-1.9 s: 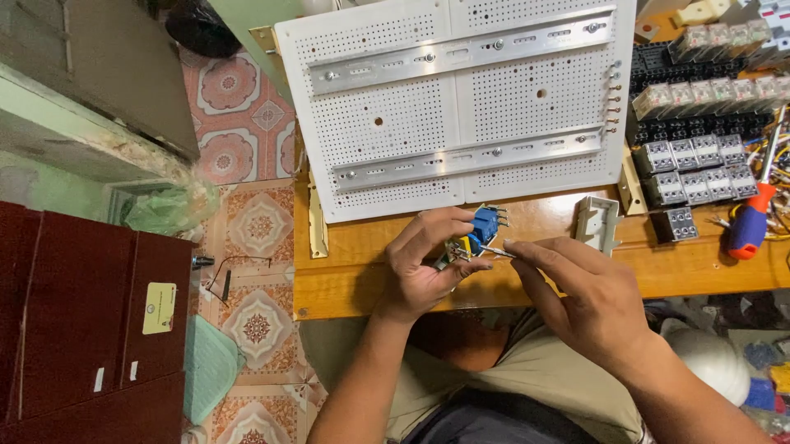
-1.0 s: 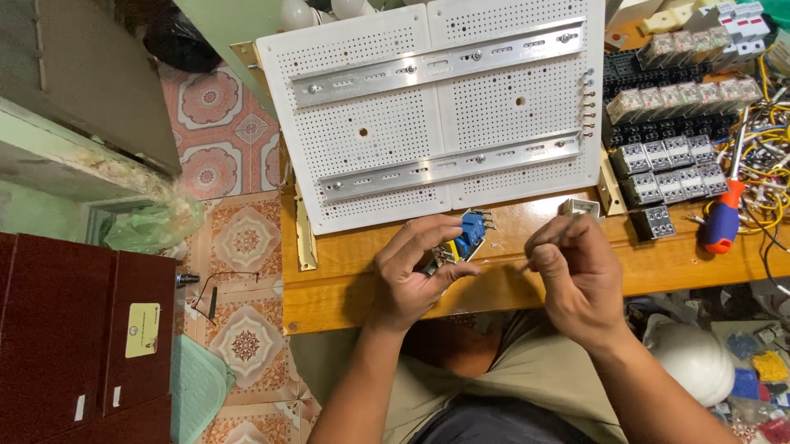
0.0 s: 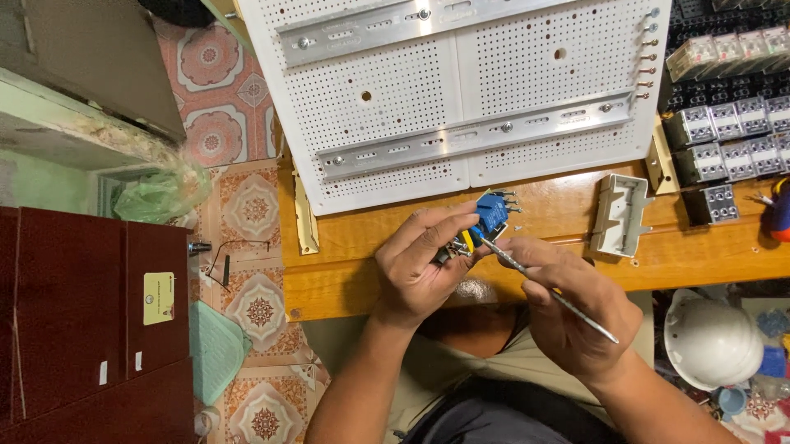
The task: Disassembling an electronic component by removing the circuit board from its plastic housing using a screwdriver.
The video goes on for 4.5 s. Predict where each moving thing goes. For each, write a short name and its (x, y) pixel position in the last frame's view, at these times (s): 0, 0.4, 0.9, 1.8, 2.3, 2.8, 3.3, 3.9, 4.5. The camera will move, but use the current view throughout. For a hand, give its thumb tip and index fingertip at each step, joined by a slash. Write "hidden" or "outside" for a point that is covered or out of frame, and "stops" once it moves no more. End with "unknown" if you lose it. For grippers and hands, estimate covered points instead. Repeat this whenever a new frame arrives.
white plastic housing with green inner board: (446, 255) (449, 255) (441, 257) (453, 252) (451, 253) (460, 261) (455, 264) (463, 270) (462, 267)
thin metal screwdriver: (549, 291) (577, 285) (535, 247) (542, 215) hidden hidden hidden hidden hidden
left hand: (486, 247)/(473, 216) (489, 244)/(475, 212) (461, 233)/(470, 219) (478, 244)/(477, 218) (477, 247)/(478, 218) (490, 246)/(477, 212) (486, 258)/(477, 225) (482, 266)/(481, 235) (481, 258)/(472, 223)
right hand: (533, 289)/(533, 276) (572, 286)/(558, 274) (486, 243)/(500, 245) (491, 243)/(532, 172) (490, 242)/(500, 193) (495, 237)/(499, 195) (500, 241)/(492, 196) stops

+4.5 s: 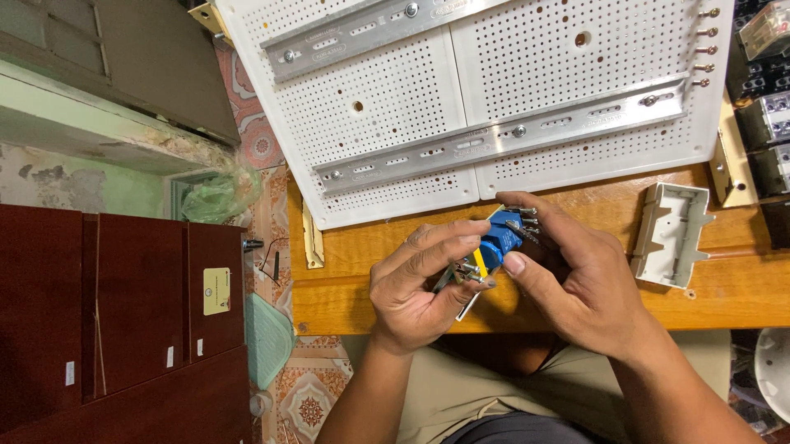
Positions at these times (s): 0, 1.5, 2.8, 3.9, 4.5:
circuit board with blue relays: (495, 245) (499, 244) (494, 240) (477, 266) (476, 269)
white plastic housing with green inner board: (459, 291) (465, 295) (445, 285) (438, 318) (451, 327)
left hand: (482, 283)/(474, 241) (476, 280)/(475, 246) (501, 289)/(461, 240) (499, 325)/(453, 268) (488, 303)/(458, 272)
right hand: (509, 260)/(505, 199) (510, 260)/(514, 206) (515, 245)/(511, 184) (496, 255)/(489, 200) (507, 251)/(495, 208)

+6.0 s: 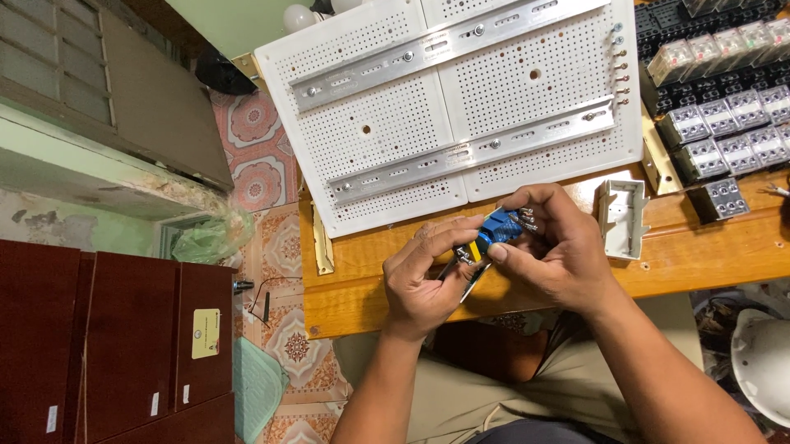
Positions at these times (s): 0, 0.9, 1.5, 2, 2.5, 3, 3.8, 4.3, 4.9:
left hand: (488, 252)/(477, 235) (490, 257)/(473, 238) (489, 262)/(473, 239) (490, 264)/(474, 241) (489, 261)/(474, 241) (488, 259)/(474, 240) (480, 251)/(455, 219) (474, 247)/(460, 221) (480, 248)/(456, 210)
right hand: (493, 247)/(509, 203) (496, 250)/(508, 203) (500, 252)/(512, 209) (503, 254)/(517, 210) (502, 255)/(518, 212) (502, 256)/(519, 213) (503, 249)/(520, 209) (505, 249)/(523, 215) (509, 237)/(530, 198)

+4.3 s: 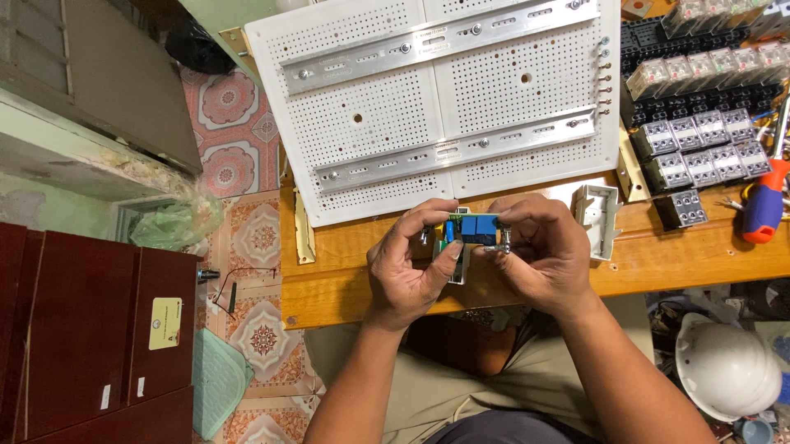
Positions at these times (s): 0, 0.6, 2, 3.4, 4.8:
circuit board with blue relays: (469, 231) (470, 225) (488, 240) (488, 238) (462, 214)
white plastic housing with green inner board: (453, 260) (456, 260) (504, 280) (508, 279) (471, 256)
left hand: (460, 242)/(447, 216) (465, 243)/(444, 205) (503, 274)/(473, 249) (492, 267)/(473, 247) (450, 227)/(440, 211)
right hand: (488, 246)/(507, 214) (492, 234)/(513, 197) (509, 223)/(496, 185) (520, 227)/(498, 191) (515, 243)/(523, 188)

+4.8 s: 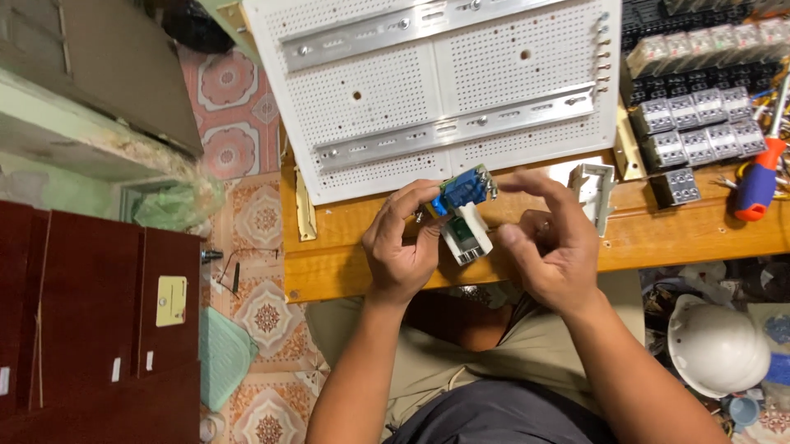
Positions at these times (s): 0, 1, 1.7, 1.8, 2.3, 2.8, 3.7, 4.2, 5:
circuit board with blue relays: (458, 195) (454, 208) (447, 209) (447, 209) (444, 203) (457, 202) (455, 246) (456, 257) (454, 244)
white plastic housing with green inner board: (467, 237) (471, 256) (472, 269) (472, 266) (474, 254) (487, 243) (489, 261) (483, 263) (482, 265)
thin metal screwdriver: hidden (488, 240) (492, 247) (490, 245) (501, 234) (558, 221) (514, 319) (500, 326) (528, 305)
left hand: (446, 208)/(436, 192) (445, 228)/(432, 199) (435, 229)/(418, 206) (435, 228)/(421, 207) (433, 224)/(417, 202) (450, 213)/(436, 195) (456, 276)/(428, 249) (456, 290)/(431, 263) (452, 271)/(425, 247)
right hand: (511, 225)/(520, 169) (496, 245)/(468, 232) (500, 275)/(475, 250) (500, 272)/(474, 249) (500, 265)/(479, 233) (550, 234)/(535, 205) (491, 312)/(487, 266) (492, 331)/(494, 286) (516, 302)/(508, 259)

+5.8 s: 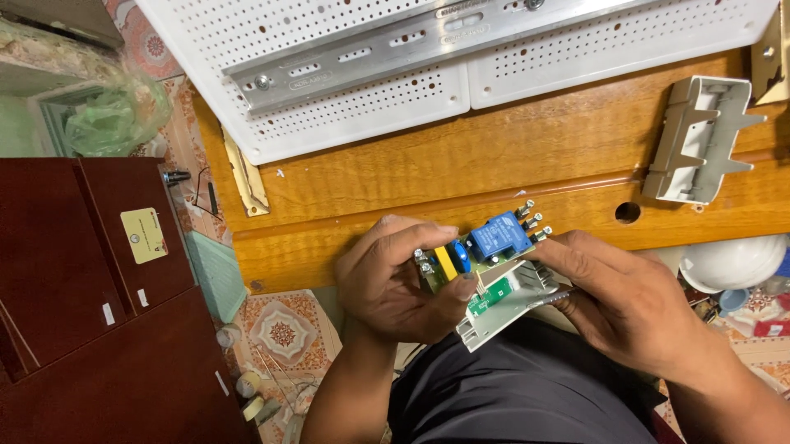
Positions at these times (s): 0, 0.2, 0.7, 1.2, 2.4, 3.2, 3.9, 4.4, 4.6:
circuit board with blue relays: (484, 245) (485, 242) (470, 232) (463, 232) (463, 228) (463, 227) stops
white plastic housing with green inner board: (506, 302) (506, 299) (504, 285) (509, 271) (501, 265) stops
thin metal screwdriver: (559, 296) (560, 297) (586, 282) (645, 368) (574, 299) (563, 305) stops
left hand: (468, 278)/(446, 231) (472, 273)/(448, 230) (452, 262)/(427, 223) (461, 269)/(422, 232) (459, 268)/(424, 225) (460, 264)/(425, 225) (458, 259)/(427, 219) stops
right hand: (555, 287)/(534, 248) (552, 287)/(531, 245) (546, 322)/(565, 243) (657, 383)/(635, 365) (541, 294)/(541, 275) (523, 298)/(527, 274) (531, 296)/(536, 278) (526, 295)/(534, 276) (522, 295)/(533, 277)

